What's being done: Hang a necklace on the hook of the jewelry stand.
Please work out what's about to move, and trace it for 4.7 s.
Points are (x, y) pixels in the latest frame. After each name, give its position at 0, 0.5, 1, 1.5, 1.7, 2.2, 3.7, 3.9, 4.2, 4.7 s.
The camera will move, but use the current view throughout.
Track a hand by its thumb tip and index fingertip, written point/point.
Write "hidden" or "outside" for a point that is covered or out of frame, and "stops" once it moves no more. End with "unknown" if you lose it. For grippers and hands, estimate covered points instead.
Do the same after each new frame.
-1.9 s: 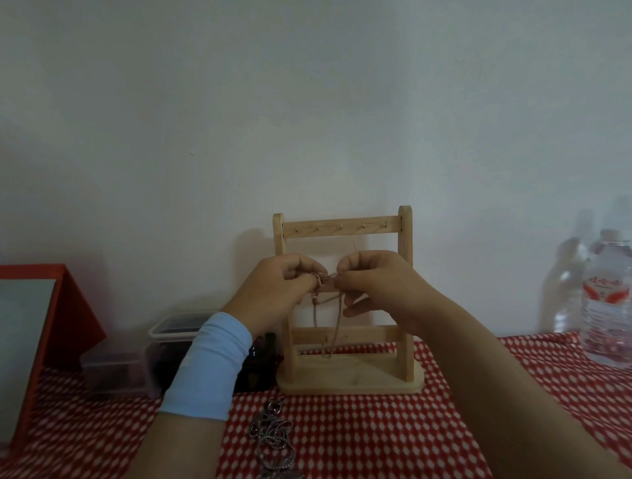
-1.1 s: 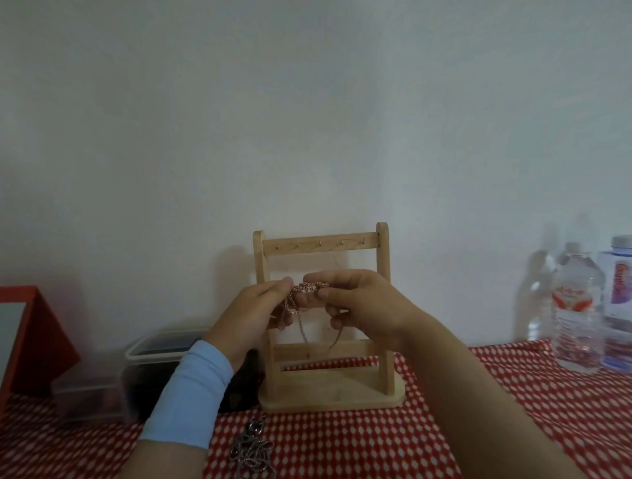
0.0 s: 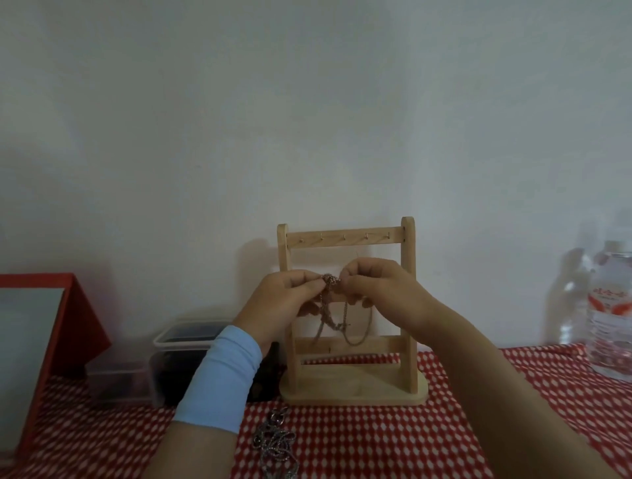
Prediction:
thin metal chain necklace: (332, 308) (334, 318) (332, 322) (338, 302) (328, 304) (339, 307) (341, 331) (318, 335) (334, 322) (329, 290)
left hand: (321, 282)/(332, 289) (328, 275)/(335, 284) (328, 283)/(332, 298) (326, 282)/(340, 305) (330, 276)/(325, 293) (316, 264)/(333, 264) (332, 293)/(333, 280) (325, 303)/(320, 294) (296, 292)/(314, 288) (291, 255)/(308, 265)
right hand: (343, 281)/(341, 291) (336, 275)/(332, 280) (334, 292)/(339, 301) (341, 269)/(335, 292) (350, 281)/(340, 300) (337, 264)/(326, 280) (322, 289)/(326, 299) (320, 294)/(324, 300) (330, 302)/(336, 305) (341, 283)/(336, 293)

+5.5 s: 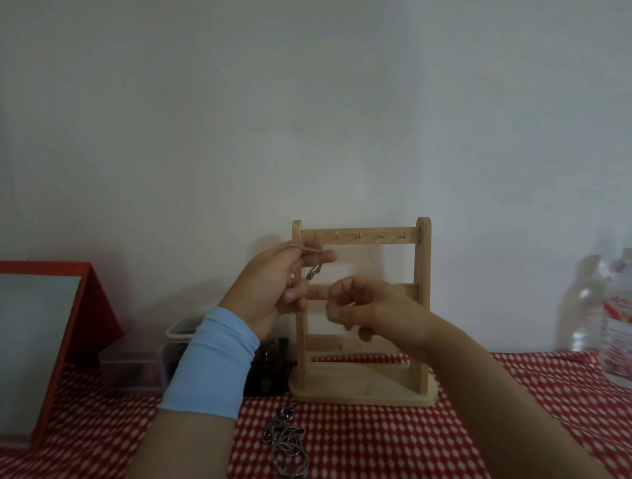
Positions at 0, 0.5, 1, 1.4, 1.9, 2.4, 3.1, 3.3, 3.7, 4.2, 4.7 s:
thin metal chain necklace: (310, 270) (317, 292) (345, 303) (327, 305) (317, 320) (335, 312) (332, 302) (335, 306) (340, 288) (330, 303) (347, 315)
left hand: (302, 246)/(321, 250) (267, 273)/(285, 263) (350, 319)/(352, 307) (330, 279)/(341, 296) (347, 273)/(338, 299) (335, 259)/(322, 305) (348, 270)/(337, 281) (335, 265)/(329, 283) (313, 251)/(327, 278) (314, 264)/(303, 292) (312, 261)/(308, 284)
right hand: (327, 314)/(327, 302) (336, 306)/(321, 325) (340, 280)/(334, 284) (347, 284)/(333, 286) (341, 282)/(343, 298) (350, 286)/(339, 284) (349, 270)/(338, 287) (351, 267)/(353, 293) (357, 266)/(354, 263) (358, 273)/(385, 265) (355, 292)/(354, 302)

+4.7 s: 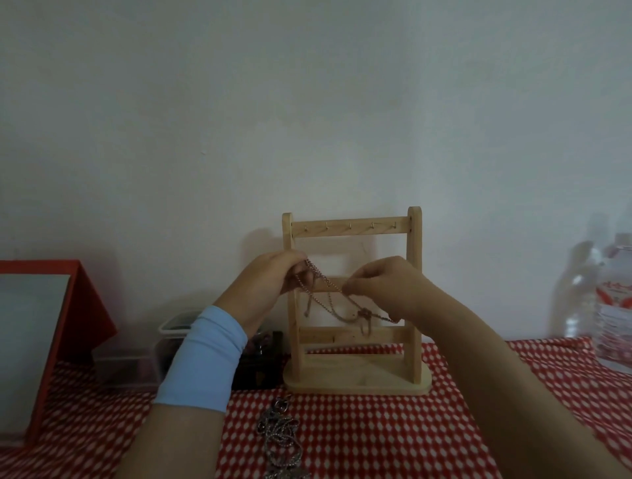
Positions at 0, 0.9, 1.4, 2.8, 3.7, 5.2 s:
thin metal chain necklace: (338, 306) (331, 305) (324, 304) (318, 322) (316, 304) (315, 286)
left hand: (301, 253)/(297, 276) (325, 270)/(329, 272) (309, 271)/(321, 282) (316, 267)/(322, 280) (300, 260)/(311, 271) (311, 271)/(321, 240)
right hand: (346, 284)/(345, 293) (332, 262)/(318, 269) (349, 284)/(347, 300) (331, 283)/(334, 285) (349, 280)/(371, 296) (329, 263)/(341, 255)

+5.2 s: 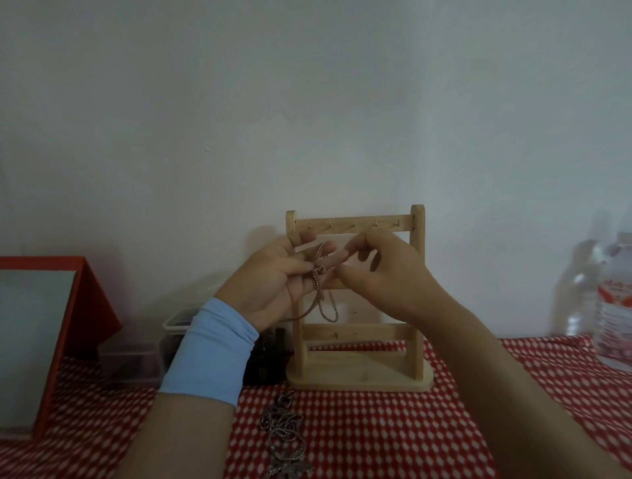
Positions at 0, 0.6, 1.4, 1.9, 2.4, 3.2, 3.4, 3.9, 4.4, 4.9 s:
thin metal chain necklace: (319, 282) (327, 311) (334, 322) (339, 303) (337, 315) (338, 320) (340, 321) (327, 321) (334, 336) (336, 331)
left hand: (315, 268)/(325, 238) (337, 276)/(342, 258) (345, 296)/(356, 273) (337, 280)/(351, 286) (340, 276)/(340, 273) (337, 272)/(339, 263) (339, 274)/(339, 267) (329, 257)/(326, 260) (328, 272)/(328, 271) (329, 266)/(328, 273)
right hand: (334, 260)/(345, 252) (336, 270)/(336, 276) (333, 292)/(335, 294) (344, 259)/(343, 289) (346, 258)/(347, 290) (339, 260)/(339, 274) (343, 263)/(336, 276) (339, 256)/(328, 265) (327, 260)/(326, 280) (336, 253)/(330, 276)

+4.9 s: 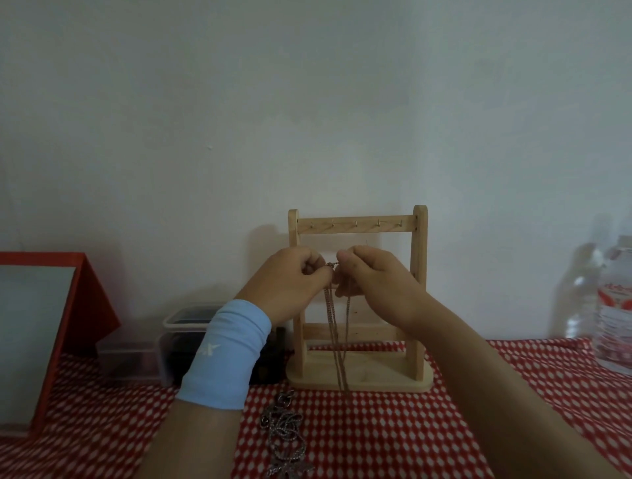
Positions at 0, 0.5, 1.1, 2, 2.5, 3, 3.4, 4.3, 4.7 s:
thin metal chain necklace: (338, 331) (339, 322) (329, 316) (329, 320) (327, 329) (344, 333) (328, 316) (331, 315) (333, 336)
left hand: (331, 266)/(330, 273) (338, 268)/(341, 269) (327, 263)/(337, 270) (327, 262)/(334, 266) (331, 263)/(332, 263) (329, 260)/(334, 258) (331, 266)/(338, 269) (328, 257)/(333, 266) (331, 264)/(336, 274)
right hand: (338, 253)/(333, 276) (346, 259)/(343, 269) (339, 260)/(331, 262) (336, 267)/(336, 278) (334, 264)/(335, 269) (337, 251)/(339, 254) (339, 268)/(334, 269) (335, 254)/(330, 262) (337, 277)/(336, 279)

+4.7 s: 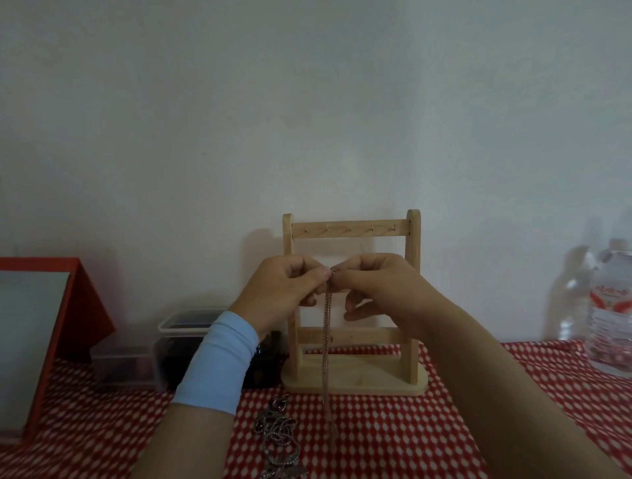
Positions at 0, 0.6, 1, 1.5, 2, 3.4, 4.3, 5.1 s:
thin metal chain necklace: (327, 341) (333, 345) (327, 335) (347, 340) (331, 338) (326, 332) (330, 336) (344, 356)
left hand: (325, 269)/(330, 279) (337, 278)/(341, 288) (323, 273)/(328, 284) (332, 275)/(335, 284) (331, 281)/(336, 277) (324, 267)/(325, 265) (323, 274)/(335, 271) (337, 300)/(338, 295)
right hand: (331, 281)/(329, 284) (338, 289)/(337, 278) (323, 289)/(323, 278) (329, 295)/(347, 289) (339, 278)/(335, 287) (326, 277)/(327, 280) (345, 267)/(340, 285) (337, 286)/(332, 307)

